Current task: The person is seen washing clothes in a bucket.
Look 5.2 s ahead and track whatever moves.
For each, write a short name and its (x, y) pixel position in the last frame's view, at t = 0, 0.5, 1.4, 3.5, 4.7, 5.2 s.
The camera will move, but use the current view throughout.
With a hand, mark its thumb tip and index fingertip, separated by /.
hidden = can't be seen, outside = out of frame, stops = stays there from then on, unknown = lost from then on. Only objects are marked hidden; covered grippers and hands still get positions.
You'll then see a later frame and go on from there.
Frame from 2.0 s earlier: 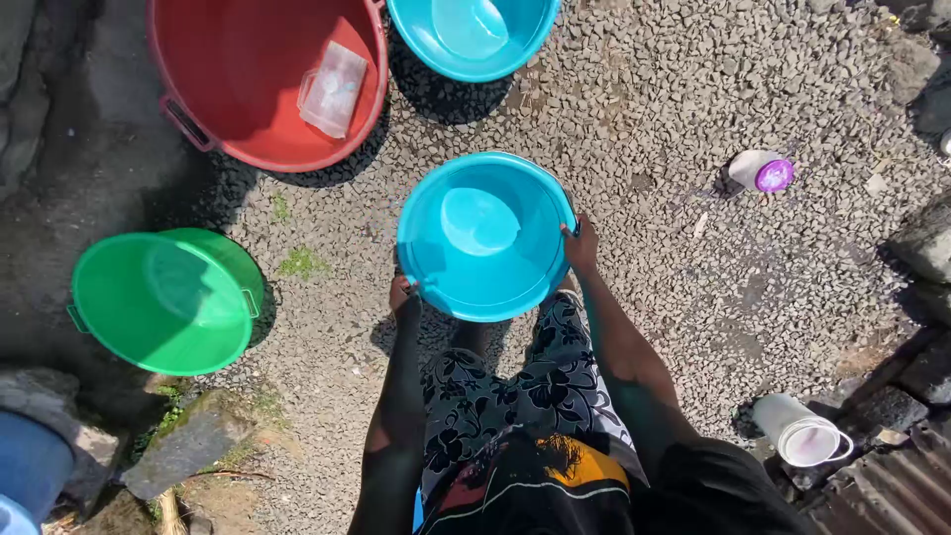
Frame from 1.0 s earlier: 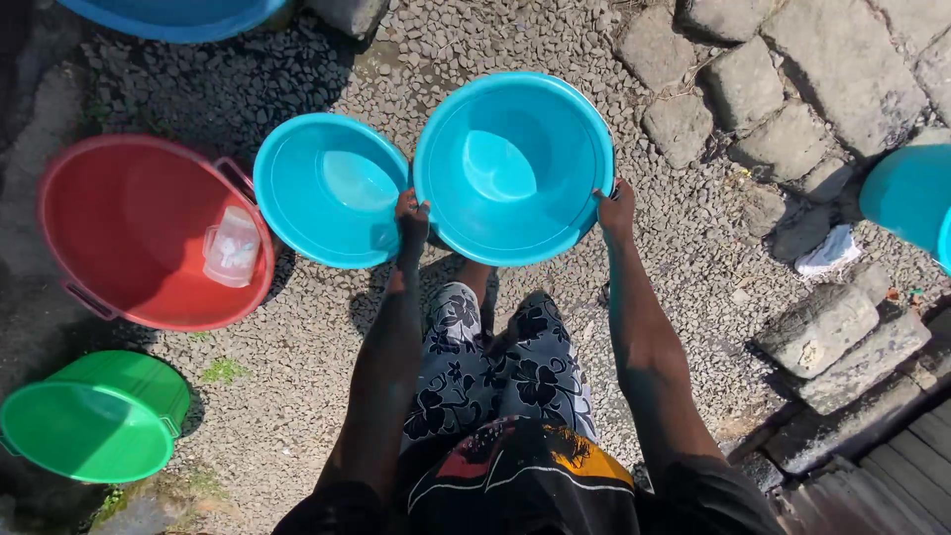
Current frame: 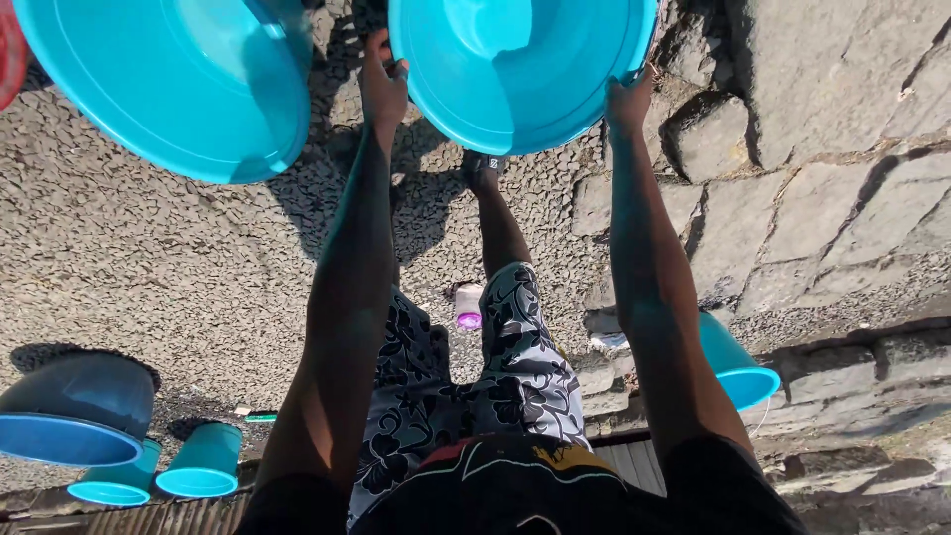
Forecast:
turquoise plastic bucket with wire handle: (517, 45) (553, 28) stops
clear plastic jug: outside outside hidden outside (138, 207) (406, 339)
left hand: (401, 61)/(386, 29) (383, 181)/(366, 165) (277, 327)/(276, 317) (162, 302)/(172, 294) outside outside
right hand: (613, 79)/(637, 57) (571, 134)/(594, 111) (328, 172)/(325, 157) outside (121, 281)/(149, 281) (382, 392)/(373, 385)

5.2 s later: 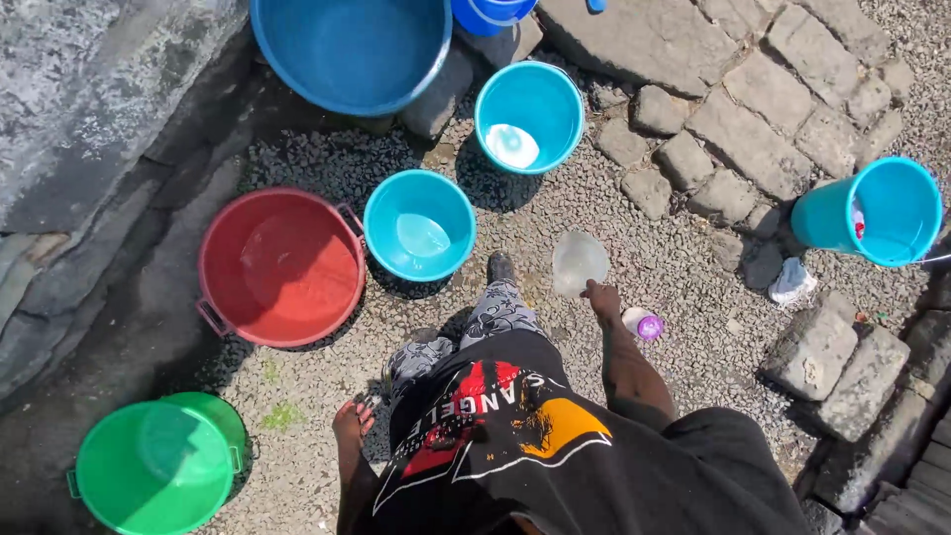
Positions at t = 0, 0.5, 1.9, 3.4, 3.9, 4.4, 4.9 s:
clear plastic jug: (580, 263) (615, 224) (590, 100) (532, 68) outside outside (399, 19)
left hand: (353, 396)/(350, 389) (410, 295)/(404, 291) (433, 241)/(429, 239) (386, 121)/(371, 131) (390, 124)/(373, 148) (388, 115)/(375, 139) (383, 107)/(370, 131)
right hand: (587, 280)/(582, 291) (618, 236)/(620, 255) (576, 60)/(587, 71) (545, 68)/(553, 78) (412, 11)/outside (406, 38)/(414, 26) (400, 50)/(413, 43)

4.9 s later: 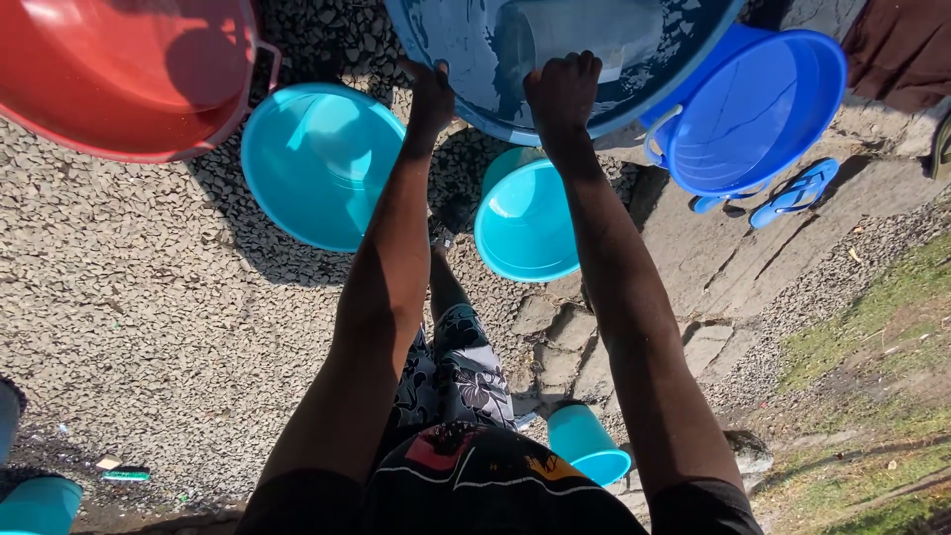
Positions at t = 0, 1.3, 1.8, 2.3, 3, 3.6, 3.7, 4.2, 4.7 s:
clear plastic jug: (582, 40) (597, 83) (617, 287) (572, 307) (553, 290) (555, 299) (557, 303) (555, 321) (596, 307)
left hand: (444, 63)/(398, 51) (434, 67)/(405, 57) (406, 52)/(368, 38) (399, 31)/(374, 24) (411, 41)/(393, 40) (408, 45)/(380, 40) (406, 44)/(378, 39) (409, 48)/(380, 39) (421, 63)/(391, 52)
right hand: (535, 67)/(554, 83) (616, 125)/(612, 146) (624, 338)/(618, 325) (563, 336)/(552, 336) (564, 281)/(551, 303) (575, 280)/(566, 299) (581, 282)/(573, 299) (581, 285)/(578, 304) (583, 321)/(589, 333)

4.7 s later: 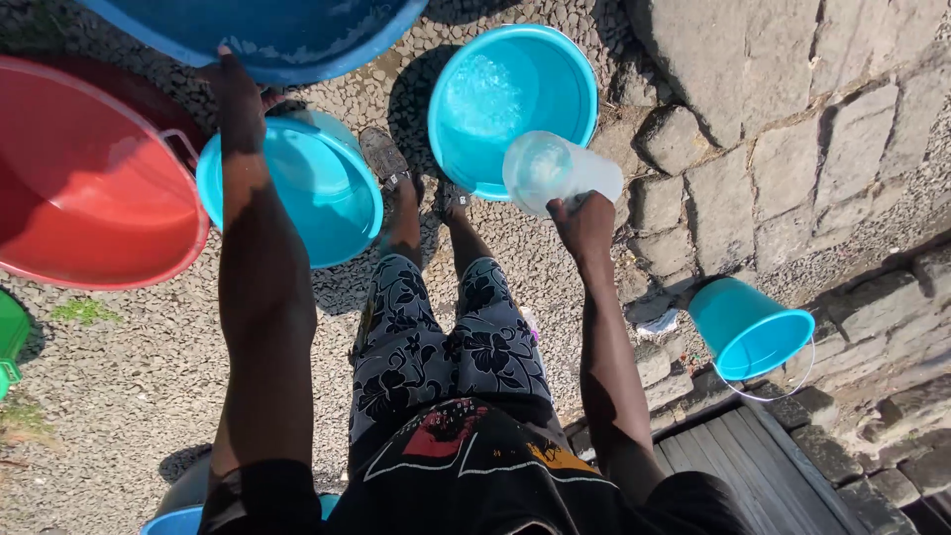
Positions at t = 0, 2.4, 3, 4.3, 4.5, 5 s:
clear plastic jug: (560, 174) outside outside (565, 168) (562, 189) (557, 215)
left hand: (219, 43)/(206, 53) (263, 28)/(233, 45) (238, 30)/(224, 42) (181, 21)/(200, 33) (183, 24)/(199, 34) (191, 30)/(184, 43)
right hand: (550, 199)/(572, 208) outside outside (571, 193)/(560, 216) (565, 197)/(563, 228) (551, 193)/(561, 218)

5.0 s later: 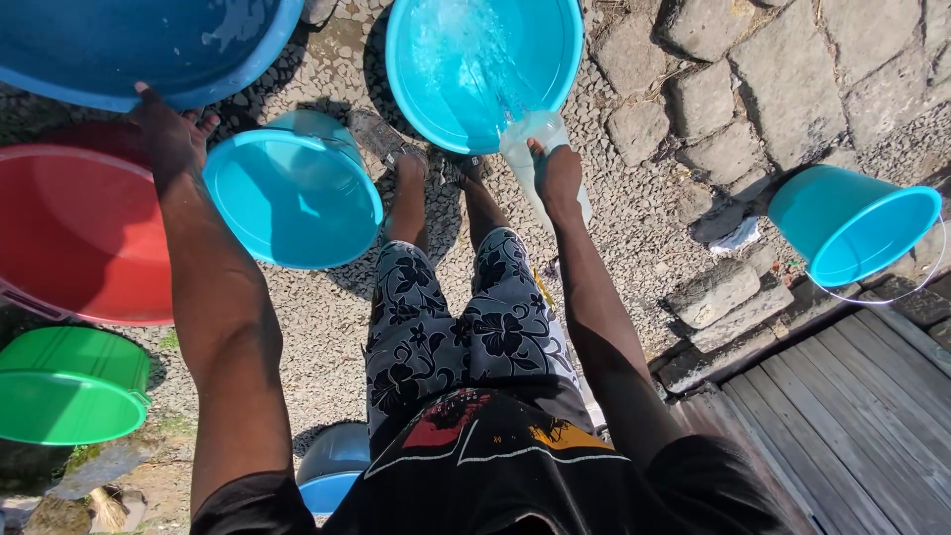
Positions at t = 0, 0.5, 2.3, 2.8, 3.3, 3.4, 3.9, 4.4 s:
clear plastic jug: (542, 163) (556, 162) hidden hidden outside outside outside (424, 105)
left hand: (134, 83)/(142, 96) (140, 84)/(151, 94) (218, 43)/(198, 74) (214, 40)/(201, 74) (209, 46)/(194, 71) (210, 47)/(195, 72) (198, 74)/(187, 94) (152, 78)/(156, 87)
right hand: (528, 141)/(550, 165) (538, 119)/(566, 140) unknown

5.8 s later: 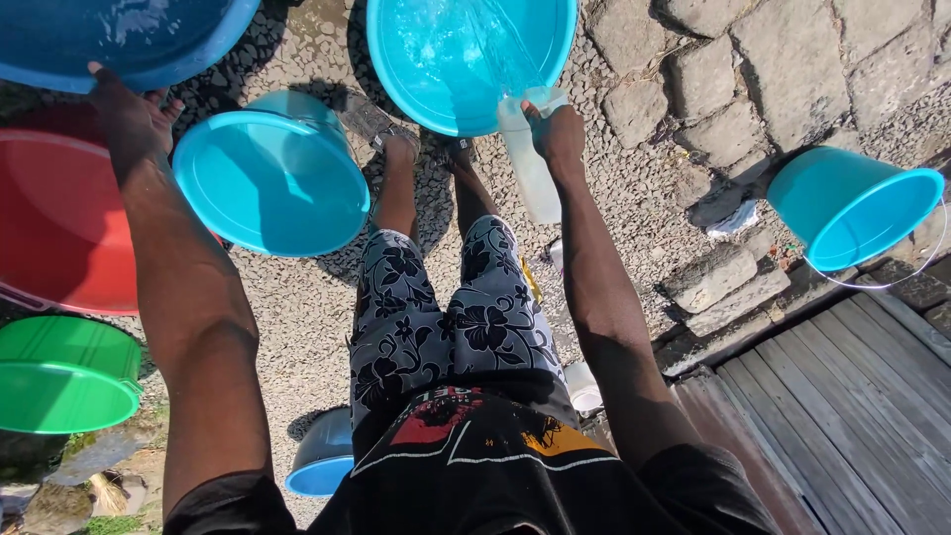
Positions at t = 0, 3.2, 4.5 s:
clear plastic jug: (533, 152) outside (563, 126)
left hand: (86, 62)/(119, 65) (147, 40)/(142, 57) (102, 58)/(126, 63)
right hand: (521, 103)/(547, 121) outside (522, 100)/(548, 117)

